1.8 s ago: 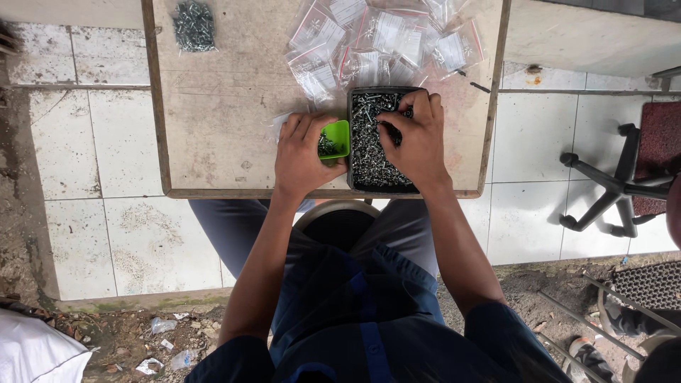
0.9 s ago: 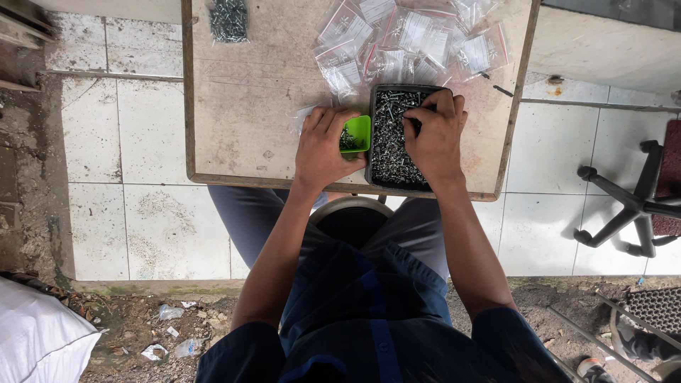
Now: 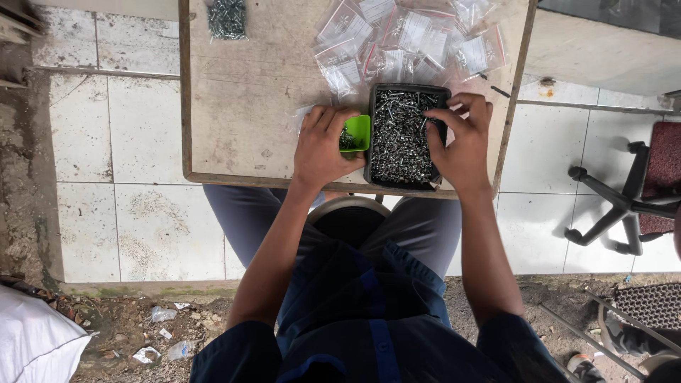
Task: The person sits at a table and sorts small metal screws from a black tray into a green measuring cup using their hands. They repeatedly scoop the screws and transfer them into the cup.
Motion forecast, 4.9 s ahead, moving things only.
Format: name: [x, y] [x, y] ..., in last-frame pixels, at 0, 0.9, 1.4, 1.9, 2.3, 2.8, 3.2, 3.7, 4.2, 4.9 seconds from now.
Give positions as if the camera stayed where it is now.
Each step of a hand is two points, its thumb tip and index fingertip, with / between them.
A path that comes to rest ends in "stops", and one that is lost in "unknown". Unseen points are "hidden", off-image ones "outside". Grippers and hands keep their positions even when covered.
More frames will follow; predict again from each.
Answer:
right hand: [431, 119]/[427, 114] [416, 115]/[417, 117] [403, 152]/[402, 152] [401, 155]/[401, 153] [398, 151]/[394, 150] [400, 151]/[396, 147] [396, 150]/[394, 148] [411, 139]/[408, 138] [420, 135]/[417, 129] [409, 164]/[402, 162]

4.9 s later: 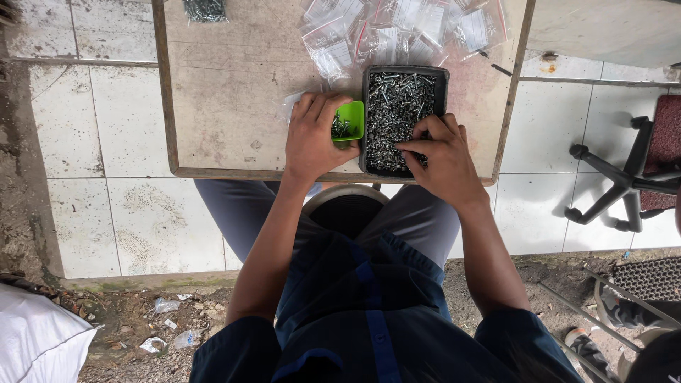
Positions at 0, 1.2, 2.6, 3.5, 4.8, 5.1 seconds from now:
right hand: [407, 151]/[399, 149] [397, 135]/[399, 127] [426, 130]/[433, 134] [387, 137]/[383, 134] [389, 138]/[386, 137] [399, 133]/[396, 137]

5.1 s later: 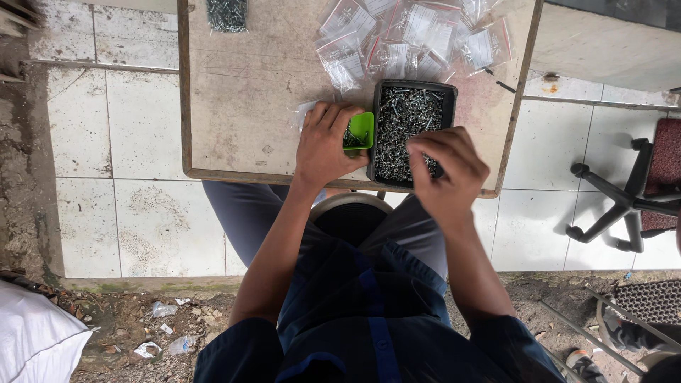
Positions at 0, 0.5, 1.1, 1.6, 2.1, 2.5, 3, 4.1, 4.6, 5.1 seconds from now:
left hand: [359, 151]/[362, 111] [362, 152]/[365, 111] [360, 152]/[362, 111] [359, 151]/[364, 111] [360, 150]/[363, 109] [360, 150]/[363, 111] [362, 149]/[364, 110] [379, 146]/[392, 131] [397, 148]/[391, 145] [355, 130]/[346, 136]
right hand: [408, 143]/[406, 146] [392, 162]/[386, 157] [410, 145]/[410, 135] [391, 138]/[386, 123] [414, 144]/[412, 143] [397, 152]/[395, 150] [394, 150]/[392, 147] [403, 146]/[403, 144] [410, 157]/[407, 154] [402, 137]/[408, 136]

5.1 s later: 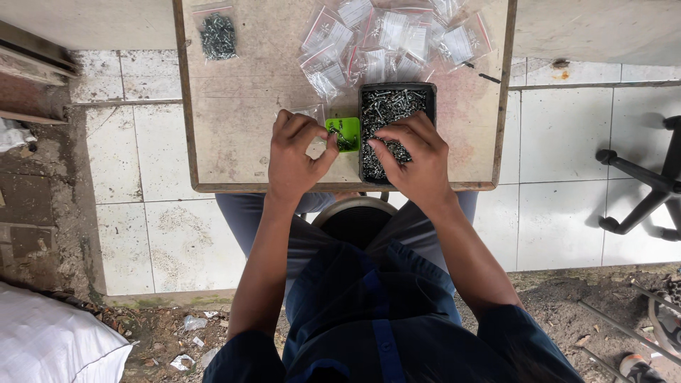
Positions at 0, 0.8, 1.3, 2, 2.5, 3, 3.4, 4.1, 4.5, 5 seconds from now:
left hand: [333, 135]/[325, 140] [382, 151]/[379, 148] [366, 136]/[364, 138] [384, 152]/[378, 153] [392, 150]/[384, 155] [350, 138]/[347, 144] [339, 142]/[331, 140] [369, 132]/[370, 146] [370, 133]/[374, 143] [383, 142]/[382, 149]
right hand: [371, 136]/[375, 134] [400, 158]/[401, 158] [405, 135]/[404, 134] [403, 162]/[406, 159] [405, 163]/[406, 162] [408, 144]/[407, 143] [375, 133]/[371, 123] [409, 144]/[412, 142] [415, 137]/[418, 140] [422, 133]/[423, 134]

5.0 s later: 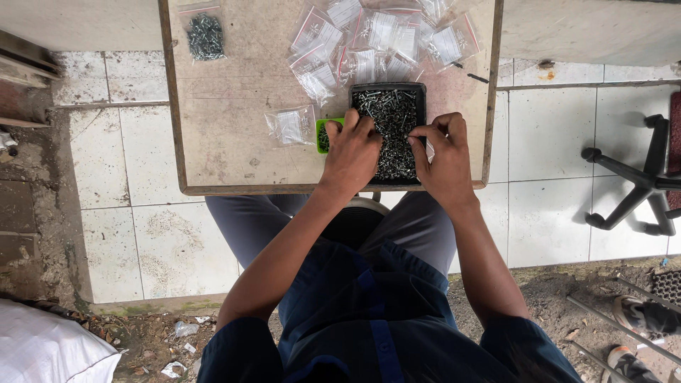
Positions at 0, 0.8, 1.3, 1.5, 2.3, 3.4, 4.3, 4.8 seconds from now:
left hand: [374, 144]/[373, 150] [363, 144]/[368, 146] [374, 140]/[370, 136] [373, 145]/[372, 141] [367, 146]/[366, 145] [345, 141]/[347, 123] [375, 153]/[369, 154] [319, 141]/[316, 134]
right hand: [413, 134]/[413, 135] [408, 135]/[408, 134] [405, 136]/[405, 134] [407, 132]/[406, 132] [402, 131]/[403, 132] [391, 147]/[388, 139] [390, 159]/[390, 157] [398, 157]/[394, 150]

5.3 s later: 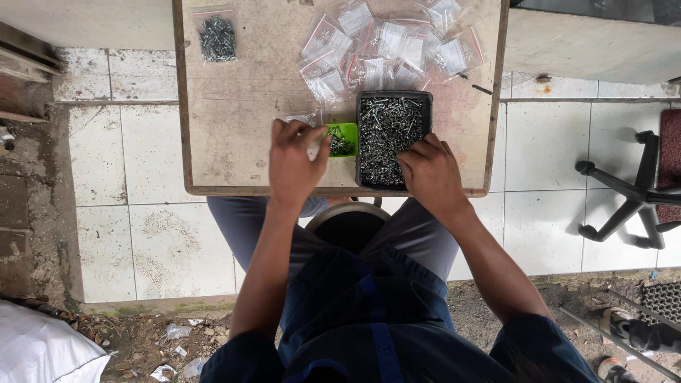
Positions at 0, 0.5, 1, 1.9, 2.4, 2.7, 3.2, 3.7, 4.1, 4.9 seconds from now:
small metal screw: hidden [419, 145] [420, 145] [357, 139] hidden hidden hidden hidden hidden hidden
small metal screw: hidden hidden hidden hidden hidden [403, 159] [411, 154] [377, 152] hidden hidden
left hand: [328, 137]/[329, 130] [380, 162]/[379, 167] [379, 161]/[382, 164] [312, 122]/[313, 114] [380, 159]/[376, 162] [381, 161]/[373, 167] [382, 153]/[379, 156] [320, 134]/[322, 127] [381, 164]/[381, 153] [379, 146]/[377, 147]
right hand: [402, 161]/[399, 159] [421, 145]/[421, 143] [421, 144]/[425, 142] [362, 143]/[361, 135] [400, 168]/[398, 164] [407, 160]/[405, 156] [413, 152]/[415, 149] [376, 151]/[376, 152] [402, 161]/[400, 151] [416, 151]/[416, 152]

